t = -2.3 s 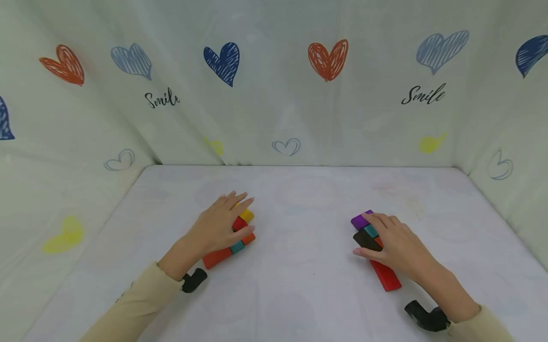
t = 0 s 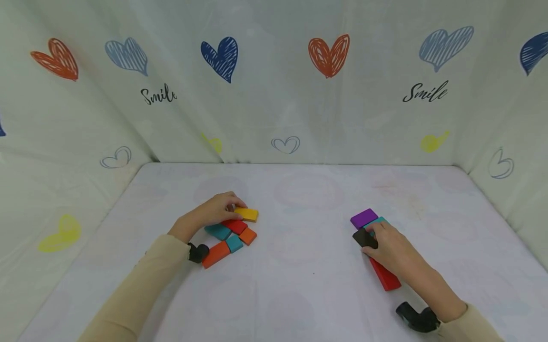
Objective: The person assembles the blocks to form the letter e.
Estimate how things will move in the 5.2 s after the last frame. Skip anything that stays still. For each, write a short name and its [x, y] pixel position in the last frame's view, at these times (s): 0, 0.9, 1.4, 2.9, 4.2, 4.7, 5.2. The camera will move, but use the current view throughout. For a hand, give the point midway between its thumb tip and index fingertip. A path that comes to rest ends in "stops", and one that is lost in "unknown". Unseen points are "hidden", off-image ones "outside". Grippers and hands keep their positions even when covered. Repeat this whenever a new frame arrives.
yellow block: [247, 214] [248, 212] [254, 211] [277, 218] stops
black block: [366, 239] [365, 237] [360, 227] [311, 219] [299, 218] stops
left hand: [239, 215] [240, 213] [247, 214] [271, 219] stops
right hand: [364, 244] [366, 243] [361, 233] [308, 221] [297, 217] stops

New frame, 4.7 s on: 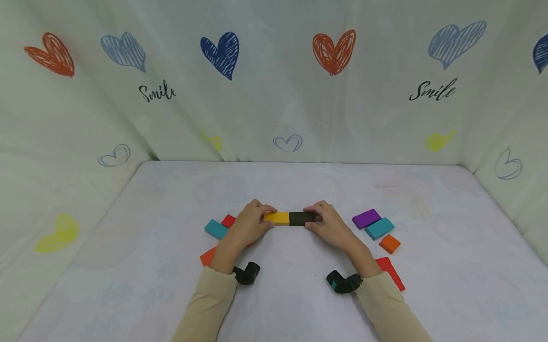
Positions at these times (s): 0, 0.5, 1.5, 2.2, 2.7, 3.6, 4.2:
right hand: [302, 219] [302, 219] [302, 218] [313, 210] [340, 209] [392, 240] [391, 245]

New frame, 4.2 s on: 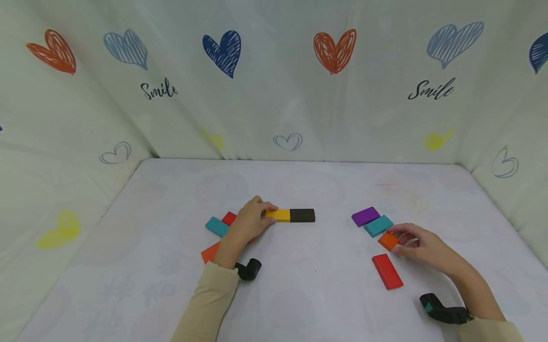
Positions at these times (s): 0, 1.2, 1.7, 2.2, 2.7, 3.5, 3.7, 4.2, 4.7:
small orange square block: [388, 241] [386, 242] [385, 243] [385, 241] [377, 234] [345, 221] [339, 220] [329, 217] [325, 215]
right hand: [389, 242] [387, 245] [387, 246] [386, 246] [377, 238] [348, 225] [341, 224] [330, 220] [326, 218]

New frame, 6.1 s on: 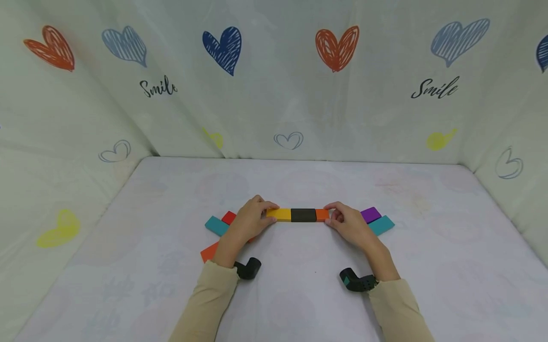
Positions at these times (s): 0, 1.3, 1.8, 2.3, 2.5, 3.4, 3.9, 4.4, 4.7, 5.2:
right hand: [323, 216] [324, 215] [324, 216] [324, 216] [325, 216] [353, 204] [366, 208] [363, 215] [359, 218] [358, 220]

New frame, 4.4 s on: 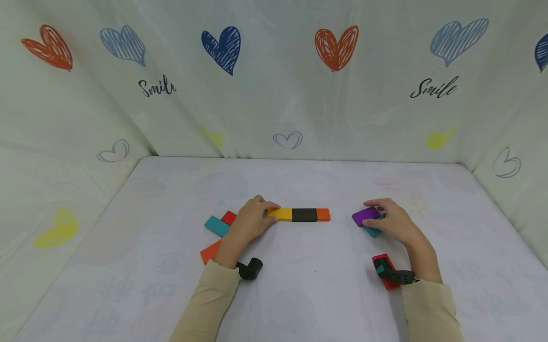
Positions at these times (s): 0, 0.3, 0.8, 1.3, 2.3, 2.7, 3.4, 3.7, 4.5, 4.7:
purple block: [366, 216] [366, 216] [365, 216] [365, 217] [365, 208] [359, 202] [339, 195] [331, 192] [320, 196] [321, 197]
right hand: [362, 215] [358, 218] [357, 220] [358, 220] [359, 209] [355, 202] [337, 194] [329, 191] [319, 195] [321, 195]

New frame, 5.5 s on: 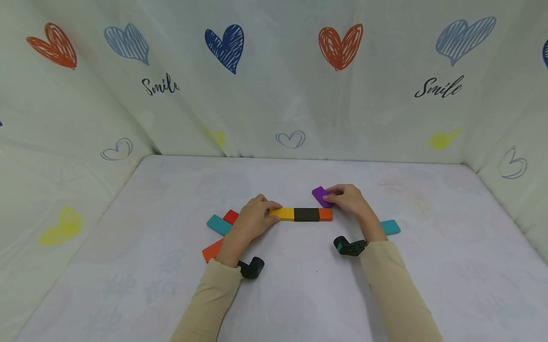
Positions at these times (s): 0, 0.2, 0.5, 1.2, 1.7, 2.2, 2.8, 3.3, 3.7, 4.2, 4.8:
right hand: [324, 195] [323, 195] [323, 195] [324, 195] [325, 193] [346, 193] [381, 223] [384, 253] [389, 267] [389, 273] [389, 274]

